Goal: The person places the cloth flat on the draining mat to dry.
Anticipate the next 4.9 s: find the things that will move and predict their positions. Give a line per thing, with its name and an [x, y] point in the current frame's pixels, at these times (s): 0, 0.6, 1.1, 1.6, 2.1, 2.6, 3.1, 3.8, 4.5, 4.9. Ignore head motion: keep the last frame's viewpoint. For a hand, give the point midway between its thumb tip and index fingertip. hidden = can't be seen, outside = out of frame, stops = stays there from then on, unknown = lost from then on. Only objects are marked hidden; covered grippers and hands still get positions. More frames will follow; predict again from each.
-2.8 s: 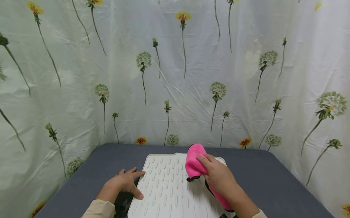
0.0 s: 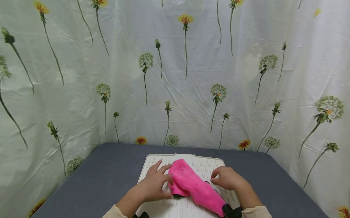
pink cloth with black trim: [194, 187] [193, 187] [194, 187] [193, 185] [192, 185] [189, 185] [186, 184] stops
left hand: [170, 194] [171, 197] [168, 194] [162, 189] [156, 185] [150, 179] [146, 177] [145, 177] [150, 186] [156, 192]
right hand: [211, 183] [205, 186] [207, 186] [211, 182] [218, 178] [223, 179] [225, 179] [224, 180] [207, 177] [201, 180]

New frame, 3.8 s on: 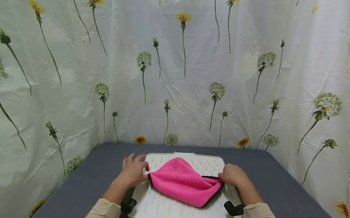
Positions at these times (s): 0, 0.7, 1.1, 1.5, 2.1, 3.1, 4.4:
left hand: [145, 176] [150, 185] [155, 191] [154, 194] [154, 191] [143, 189] [137, 187]
right hand: [223, 178] [206, 175] [200, 179] [199, 181] [200, 179] [210, 170] [219, 176]

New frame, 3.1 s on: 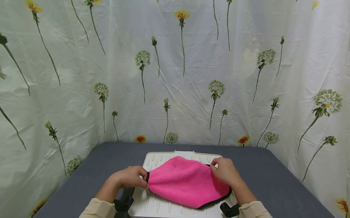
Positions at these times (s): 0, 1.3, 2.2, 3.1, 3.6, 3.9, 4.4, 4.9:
left hand: [143, 188] [137, 186] [143, 175] [155, 168] [157, 170] [158, 173] stops
right hand: [210, 168] [219, 175] [210, 190] [223, 204] stops

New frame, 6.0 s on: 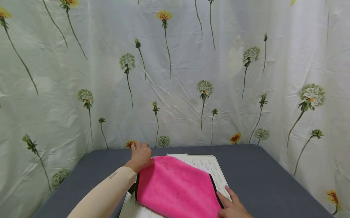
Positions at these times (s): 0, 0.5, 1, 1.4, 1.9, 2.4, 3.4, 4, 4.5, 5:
left hand: [150, 161] [151, 163] [148, 166] [145, 175] [146, 197] [140, 211] [141, 202] [145, 198] [144, 195] [136, 201]
right hand: outside outside outside [207, 215] [198, 174] [194, 169] [196, 172] [194, 177] [195, 175] [197, 172]

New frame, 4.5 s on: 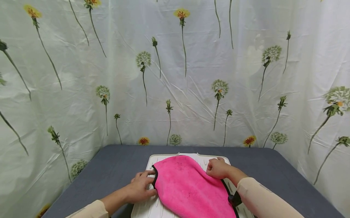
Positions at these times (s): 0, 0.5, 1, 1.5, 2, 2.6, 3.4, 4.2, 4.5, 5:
pink cloth with black trim: [190, 188] [189, 188] [189, 188] [188, 188] [188, 188] [186, 188] [187, 188] [187, 188] [186, 187] [184, 183]
left hand: [157, 192] [149, 197] [144, 200] [142, 202] [146, 209] [152, 174] [157, 165] [155, 169] [155, 164] [157, 154]
right hand: [208, 175] [210, 172] [215, 168] [215, 169] [215, 169] [198, 188] outside [216, 217] [213, 211] [209, 214]

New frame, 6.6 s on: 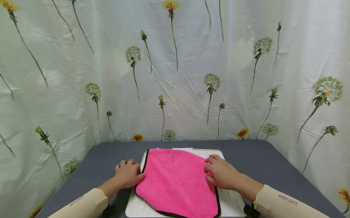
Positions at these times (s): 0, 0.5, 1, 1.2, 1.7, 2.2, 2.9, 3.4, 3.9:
left hand: [139, 177] [136, 186] [137, 192] [139, 195] [139, 198] [137, 198] [134, 200] [133, 205] [133, 211]
right hand: [206, 177] [206, 165] [206, 157] [204, 159] [199, 162] [197, 166] [200, 166] [204, 154] [202, 150]

